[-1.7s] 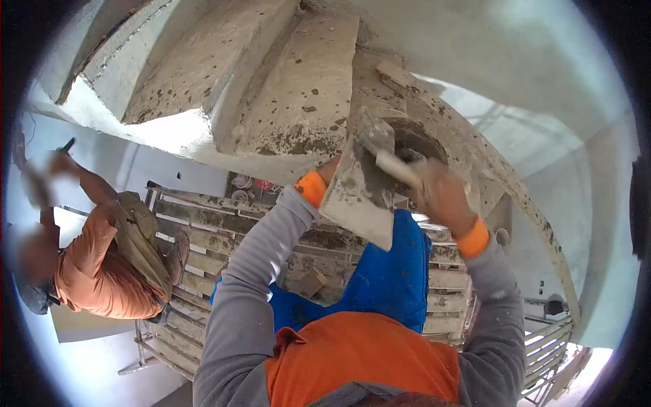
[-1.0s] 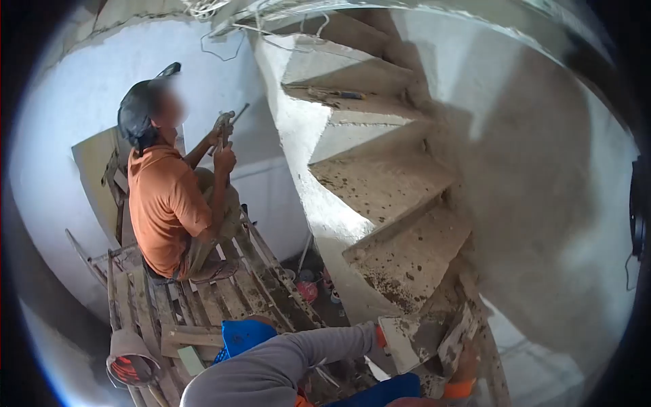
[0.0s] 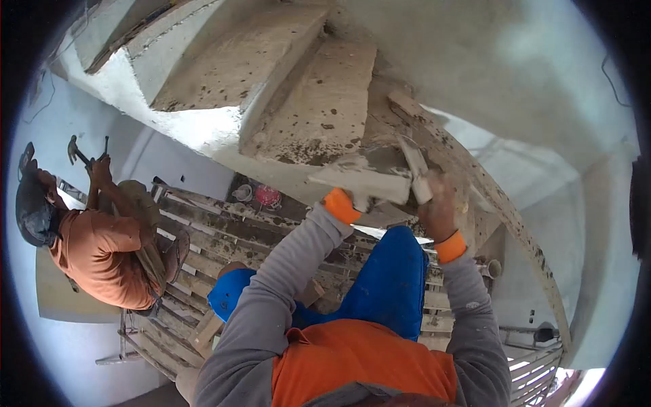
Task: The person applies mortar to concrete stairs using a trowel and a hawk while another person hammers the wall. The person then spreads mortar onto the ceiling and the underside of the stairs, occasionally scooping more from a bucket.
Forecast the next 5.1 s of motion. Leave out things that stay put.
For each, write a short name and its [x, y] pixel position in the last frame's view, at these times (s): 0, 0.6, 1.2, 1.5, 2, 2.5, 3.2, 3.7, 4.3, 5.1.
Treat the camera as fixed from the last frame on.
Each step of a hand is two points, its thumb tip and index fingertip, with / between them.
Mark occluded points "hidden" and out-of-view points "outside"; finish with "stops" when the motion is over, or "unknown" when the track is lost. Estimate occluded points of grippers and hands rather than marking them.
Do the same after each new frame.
long steel plastering trowel: [361, 180] [374, 169] [285, 136] [238, 69] [237, 70] [233, 71] stops
small wooden-handled float: [415, 171] [418, 208] [422, 170] [346, 140] [315, 135] stops
left hand: [377, 193]/[378, 171] [379, 174]/[386, 156] [290, 132]/[295, 107] [241, 73]/[239, 57] [239, 69]/[237, 62] [237, 71]/[228, 68] stops
right hand: [424, 189]/[425, 173] [431, 226]/[425, 204] [427, 163]/[437, 151] [356, 134]/[362, 122] [282, 236]/[281, 219] [288, 223]/[286, 219] [297, 214]/[297, 214] [297, 220]/[301, 222] [291, 227]/[296, 229] [291, 227]/[295, 228]

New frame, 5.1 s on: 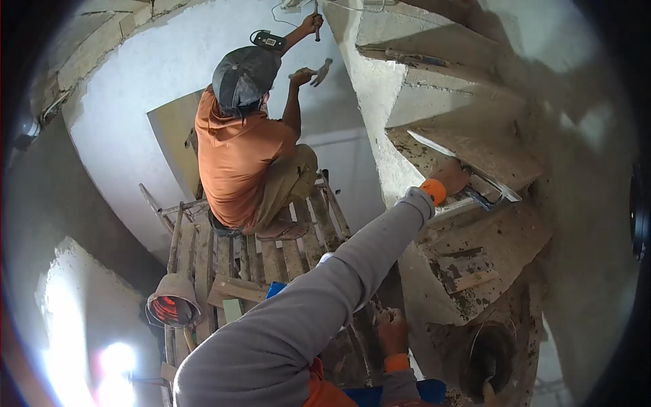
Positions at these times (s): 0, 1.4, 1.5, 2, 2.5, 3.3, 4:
left hand: [468, 170]/[461, 165] [470, 170]/[462, 164] [470, 170]/[462, 163] [469, 173]/[462, 163] [466, 171]/[460, 164] [462, 178]/[459, 180] [469, 177]/[467, 166]

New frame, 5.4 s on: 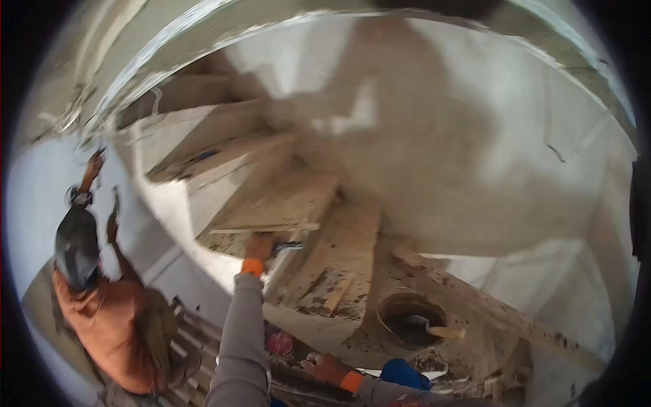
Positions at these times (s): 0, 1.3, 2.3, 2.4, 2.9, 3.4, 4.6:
long steel plastering trowel: [267, 230] [273, 229] [272, 229] [272, 229] [272, 229] [284, 224] hidden
right hand: [305, 364]/[309, 365] [544, 65]/[546, 57] [555, 76]/[545, 68] [531, 126]/[540, 99] [386, 357]/[384, 321] [427, 372]/[454, 352] outside

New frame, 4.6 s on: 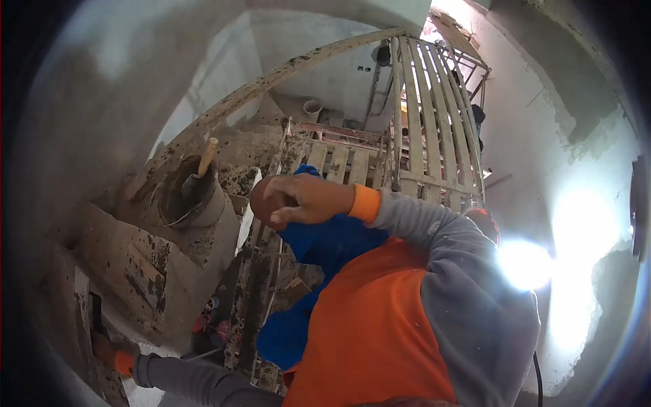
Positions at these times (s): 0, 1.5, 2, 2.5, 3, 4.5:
long steel plastering trowel: hidden hidden hidden [91, 324] [94, 321] [96, 350]
right hand: [278, 221]/[270, 199] [233, 249]/[223, 232] [227, 243]/[216, 226] [235, 238]/[227, 219] [238, 244]/[229, 229] [248, 246]/[242, 247]

